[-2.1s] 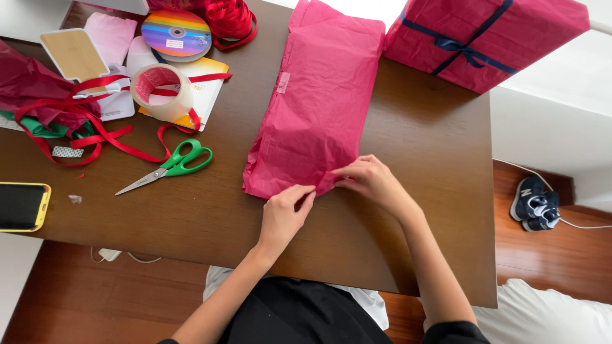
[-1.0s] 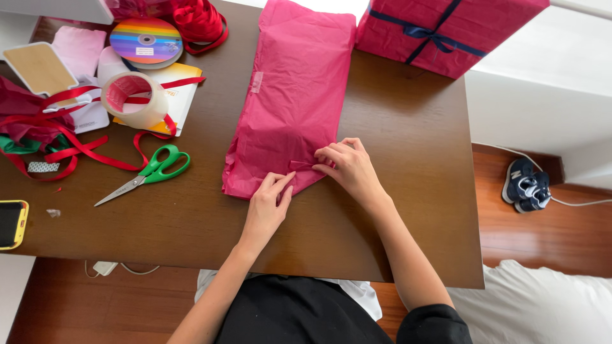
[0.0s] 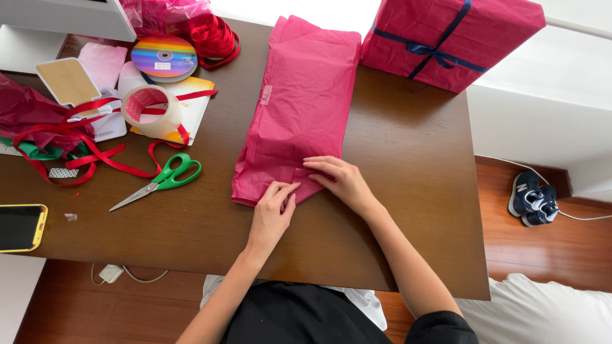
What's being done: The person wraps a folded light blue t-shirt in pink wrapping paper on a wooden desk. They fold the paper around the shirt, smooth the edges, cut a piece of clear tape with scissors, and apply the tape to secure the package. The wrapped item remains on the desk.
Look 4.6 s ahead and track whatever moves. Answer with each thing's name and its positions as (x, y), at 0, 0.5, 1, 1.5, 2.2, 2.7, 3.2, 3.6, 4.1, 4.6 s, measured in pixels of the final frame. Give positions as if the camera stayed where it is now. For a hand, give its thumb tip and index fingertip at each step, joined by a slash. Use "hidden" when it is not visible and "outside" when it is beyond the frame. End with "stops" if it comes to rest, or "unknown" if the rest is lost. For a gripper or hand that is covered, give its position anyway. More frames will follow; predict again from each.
left hand: (294, 196)/(298, 182) (293, 197)/(297, 187) (293, 196)/(297, 187) (294, 197)/(298, 187) (320, 221)/(314, 186) (319, 221)/(313, 186) (309, 221)/(311, 191) (309, 222)/(312, 192) (306, 194)/(310, 185) (306, 196)/(306, 180)
right hand: (312, 177)/(306, 164) (322, 176)/(319, 169) (317, 178)/(318, 170) (318, 177)/(318, 171) (320, 180)/(320, 173) (324, 182)/(317, 176) (333, 183)/(329, 179) (342, 186)/(334, 175) (336, 185)/(334, 177) (333, 183)/(336, 179)

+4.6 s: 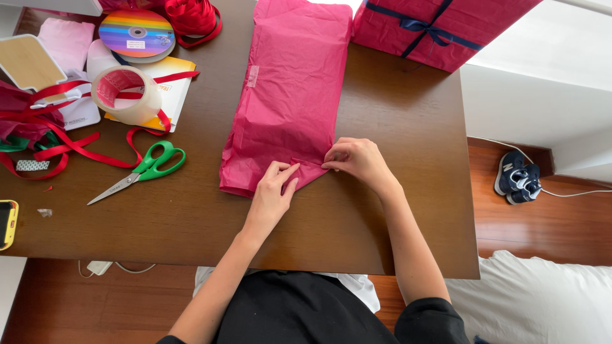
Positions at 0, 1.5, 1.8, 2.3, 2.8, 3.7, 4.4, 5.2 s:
pink paper-wrapped flat package: (289, 96) (292, 94) (286, 93) (293, 110) (299, 119) stops
left hand: (298, 179)/(298, 163) (221, 198)/(251, 166) (225, 179)/(233, 164) (275, 226)/(284, 207) (269, 200)/(274, 182) (281, 176)/(284, 166) (270, 203)/(284, 196) (279, 203)/(290, 192)
right hand: (325, 165)/(328, 161) (281, 196)/(274, 171) (270, 202)/(260, 175) (303, 229)/(299, 202) (305, 225)/(302, 212) (299, 232)/(296, 224) (306, 230)/(302, 227) (304, 224)/(305, 208)

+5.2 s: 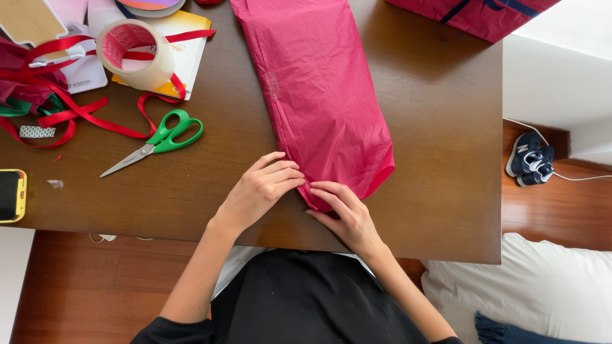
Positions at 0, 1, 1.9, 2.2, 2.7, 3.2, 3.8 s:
left hand: (288, 187)/(301, 176) (302, 167)/(300, 157) (296, 169)/(300, 155) (296, 175)/(301, 159) (303, 195)/(317, 173) (299, 201)/(319, 177) (329, 208)/(342, 185)
right hand: (315, 210)/(317, 193) (328, 174)/(333, 172) (326, 175)/(320, 160) (325, 176)/(320, 160) (325, 177)/(324, 160) (385, 174)/(382, 167) (364, 173)/(360, 148)

